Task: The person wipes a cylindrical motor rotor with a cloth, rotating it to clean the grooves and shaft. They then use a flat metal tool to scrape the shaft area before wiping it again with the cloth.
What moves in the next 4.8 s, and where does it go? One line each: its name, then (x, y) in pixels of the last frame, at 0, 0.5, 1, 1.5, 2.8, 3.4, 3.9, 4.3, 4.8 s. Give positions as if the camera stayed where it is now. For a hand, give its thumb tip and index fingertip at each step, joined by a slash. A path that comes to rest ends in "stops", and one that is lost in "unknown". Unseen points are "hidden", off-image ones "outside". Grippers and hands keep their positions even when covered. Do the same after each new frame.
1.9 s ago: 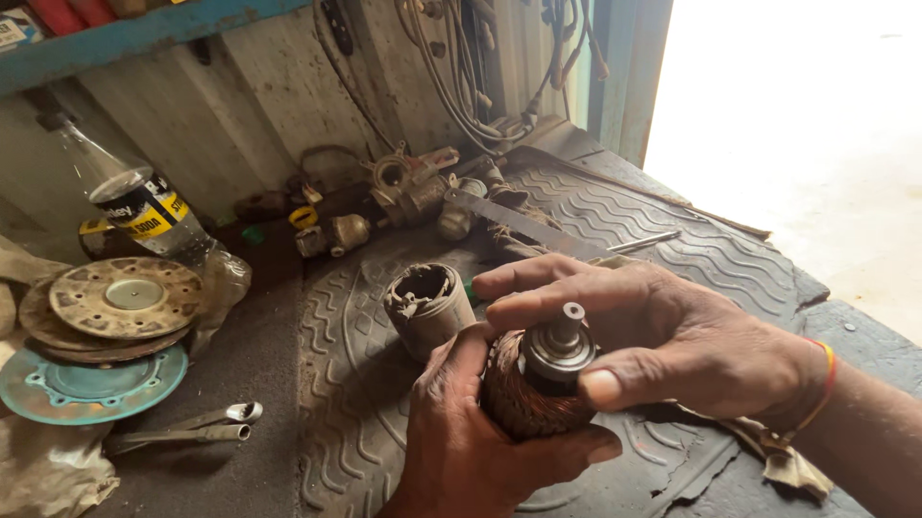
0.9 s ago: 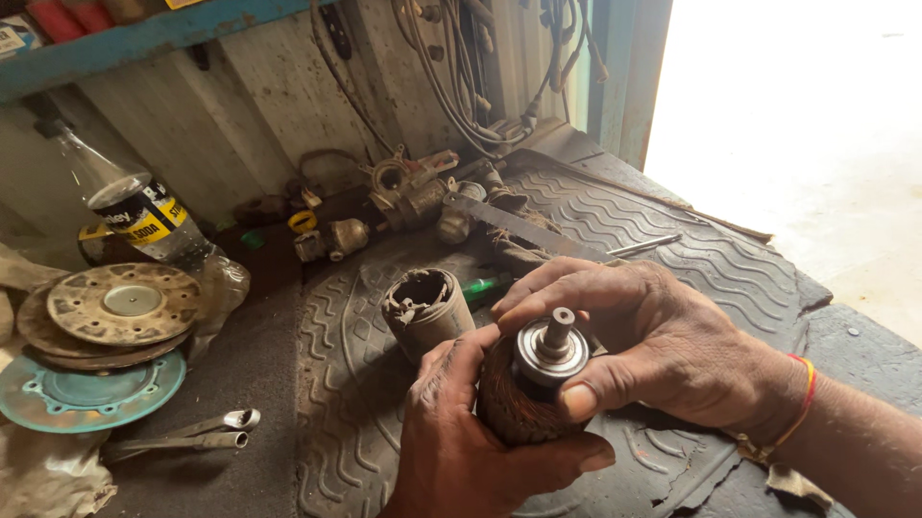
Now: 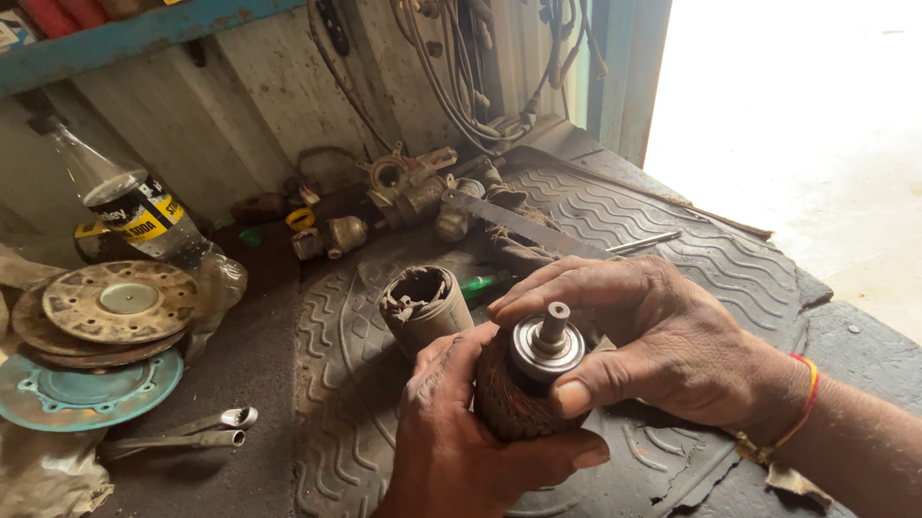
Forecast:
copper-wound motor rotor with bearing: (533, 374) (533, 376) (532, 380) (521, 381) (496, 366) (497, 373) (491, 357) (489, 367) (481, 355)
left hand: (598, 458)/(525, 331) (592, 461)/(531, 335) (578, 470)/(532, 342) (569, 477)/(519, 341) (555, 423)/(497, 297) (566, 441)/(523, 334) (556, 419)/(516, 333) (557, 447)/(521, 328) (546, 428)/(515, 323)
right hand: (569, 399)/(504, 314) (572, 402)/(504, 322) (571, 404)/(503, 327) (546, 407)/(486, 328) (503, 380)/(442, 318) (484, 383)/(443, 323) (479, 363)/(455, 309) (472, 374)/(451, 309) (464, 370)/(457, 291)

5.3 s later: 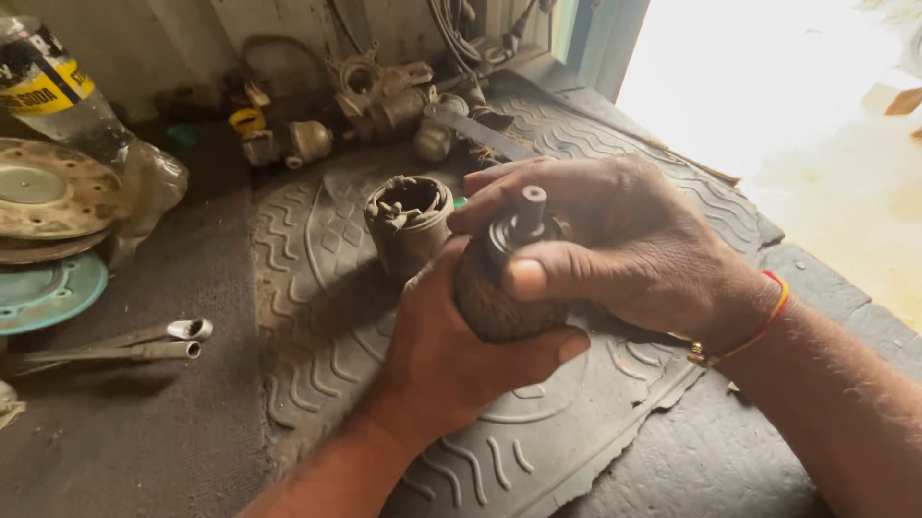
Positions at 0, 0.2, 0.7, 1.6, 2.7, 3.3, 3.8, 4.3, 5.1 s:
copper-wound motor rotor with bearing: (510, 273) (500, 265) (503, 270) (508, 275) (502, 283) (501, 279) (490, 266) (479, 257) (487, 262)
dirty beige cloth rag: hidden hidden hidden hidden (649, 279) (670, 301) (654, 277) (598, 272) (604, 275)
left hand: (574, 342)/(535, 256) (568, 334)/(538, 251) (566, 336)/(527, 252) (570, 350)/(536, 257) (562, 348)/(531, 261) (559, 345)/(524, 263) (549, 326)/(515, 257) (545, 317)/(524, 245) (558, 321)/(523, 249)
right hand: (508, 281)/(466, 223) (508, 283)/(463, 197) (515, 267)/(470, 215) (529, 281)/(481, 220) (626, 117)/(621, 152) (569, 228)/(561, 227) (598, 161)/(599, 155) (546, 291)/(520, 262) (546, 274)/(540, 252)

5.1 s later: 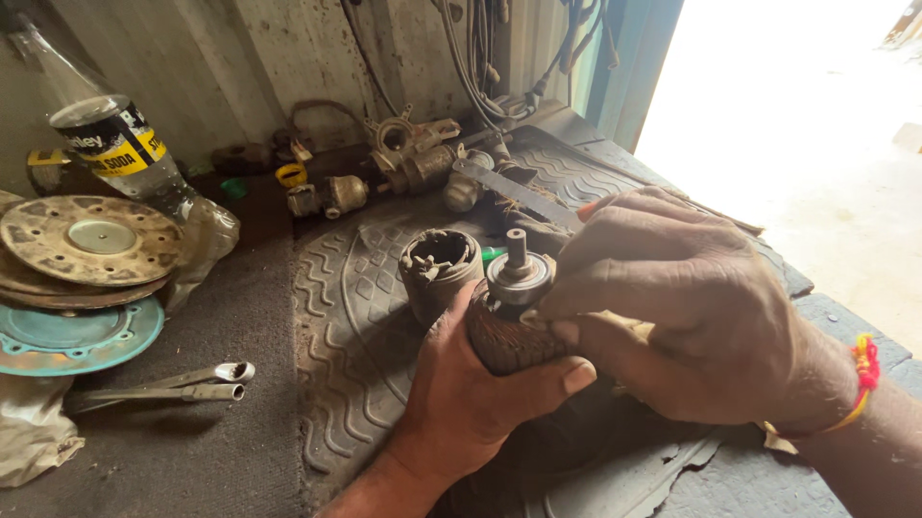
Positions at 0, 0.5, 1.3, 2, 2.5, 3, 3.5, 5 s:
dirty beige cloth rag: (627, 331) (632, 373) (650, 374) (629, 382) (631, 385) (632, 388) (651, 389) (660, 374)
left hand: (583, 373)/(548, 301) (585, 365)/(546, 295) (593, 372)/(551, 303) (598, 368)/(535, 295) (586, 371)/(558, 297) (590, 366)/(543, 293) (584, 362)/(553, 302) (565, 395)/(537, 269)
right hand: (571, 327)/(564, 308) (576, 302)/(557, 285) (589, 296)/(582, 282) (591, 316)/(549, 301) (590, 336)/(524, 306) (590, 302)/(558, 288) (615, 299)/(550, 286) (618, 298)/(570, 317)

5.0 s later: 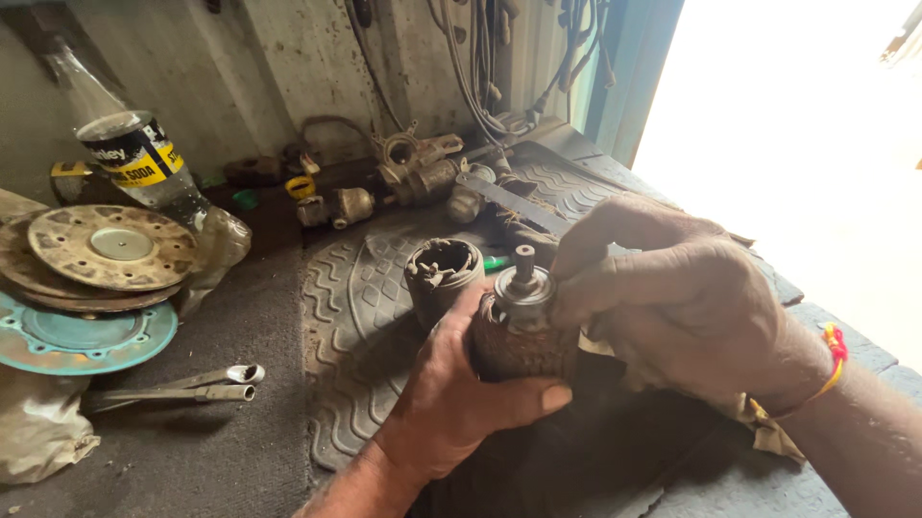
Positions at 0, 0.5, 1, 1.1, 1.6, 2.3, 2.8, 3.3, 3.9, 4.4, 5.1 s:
copper-wound motor rotor with bearing: (523, 325) (522, 322) (521, 331) (519, 331) (528, 331) (523, 335) (527, 334) (519, 318) (513, 316) (507, 314) (509, 324)
dirty beige cloth rag: (648, 371) (644, 373) (660, 381) (661, 383) (667, 377) (660, 365) stops
flat metal hacksaw blade: (521, 207) (521, 207) (521, 207) (521, 207) (521, 207) (581, 243) (574, 234) (784, 115) (722, 226) (725, 235) (737, 187)
left hand: (560, 395)/(535, 276) (555, 387)/(539, 282) (546, 399)/(534, 283) (552, 396)/(529, 275) (550, 396)/(545, 291) (562, 398)/(546, 294) (559, 388)/(551, 299) (559, 365)/(543, 301) (554, 358)/(535, 295) (548, 358)/(534, 295) (533, 372)/(534, 293)
right hand: (611, 302)/(565, 319) (608, 296)/(568, 307) (611, 301)/(583, 305) (606, 305)/(588, 305) (582, 303)/(576, 292) (635, 253)/(625, 261) (607, 265)/(595, 248) (768, 146)/(782, 126) (680, 245)/(717, 206) (611, 270)/(645, 246) (625, 242)/(660, 227)

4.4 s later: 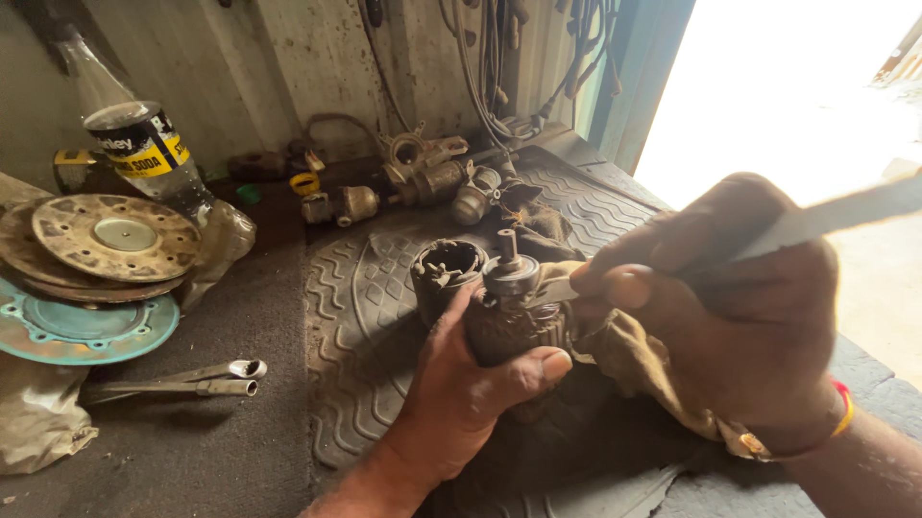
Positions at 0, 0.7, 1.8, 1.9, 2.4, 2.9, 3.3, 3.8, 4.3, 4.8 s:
copper-wound motor rotor with bearing: (514, 317) (516, 327) (546, 347) (516, 332) (505, 322) (502, 324) (516, 312) (512, 321) (518, 336) (514, 333)
flat metal hacksaw blade: (735, 245) (751, 198) (817, 171) (801, 186) (728, 234) (705, 227) (695, 295) (726, 233) (741, 206) (747, 211)
left hand: (555, 361)/(541, 298) (540, 375)/(541, 296) (590, 419)/(567, 312) (557, 385)/(536, 312) (536, 363)/(524, 301) (540, 368)/(525, 305) (564, 359)/(537, 294) (549, 357)/(529, 298) (557, 397)/(539, 305) (547, 390)/(532, 298)
right hand: (623, 275)/(657, 252) (636, 248)/(671, 235) (741, 174)/(747, 192) (766, 187)/(777, 173) (644, 258)/(689, 232) (657, 253)/(677, 226) (597, 309)/(627, 288) (672, 254)/(677, 219) (671, 238)/(672, 211) (651, 242)/(629, 226)

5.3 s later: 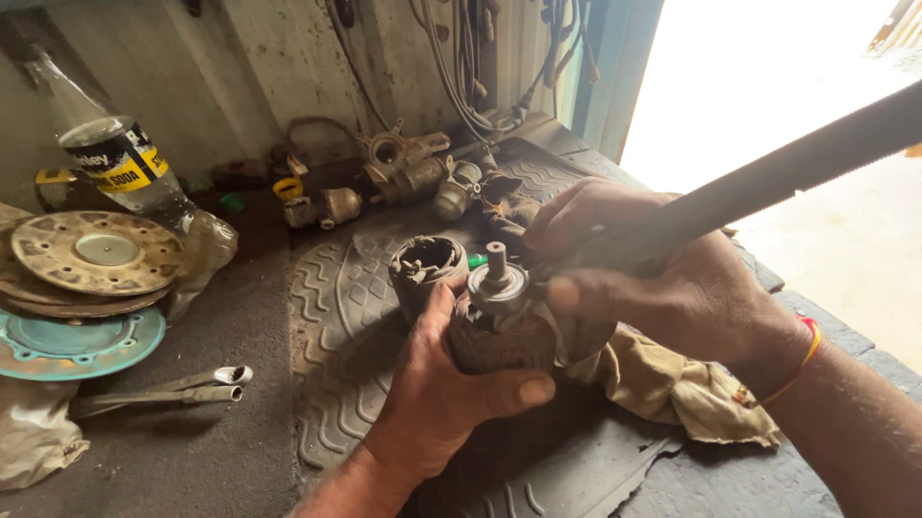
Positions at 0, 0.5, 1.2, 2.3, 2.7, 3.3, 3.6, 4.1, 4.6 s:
copper-wound motor rotor with bearing: (501, 325) (510, 327) (496, 321) (500, 313) (490, 317) (496, 320) (496, 317) stops
dirty beige cloth rag: (648, 374) (648, 374) (648, 374) (635, 338) (640, 292) (630, 333) (617, 333) (598, 355) (569, 370)
flat metal hacksaw blade: (720, 201) (736, 216) (558, 226) (524, 179) stops
left hand: (541, 387)/(505, 272) (563, 390)/(525, 287) (545, 376)/(517, 294) (537, 370)/(521, 294) (519, 366)/(507, 287) (518, 372)/(517, 296) (536, 368)/(518, 291) (534, 355)/(514, 281) (537, 363)/(512, 283)
right hand: (551, 292)/(537, 265) (557, 306)/(543, 265) (595, 264)/(618, 260) (584, 233)/(573, 226) (649, 187)/(631, 170) (576, 208)/(555, 224) (558, 221)/(530, 226) (527, 244)/(495, 250) (507, 278)/(530, 265)

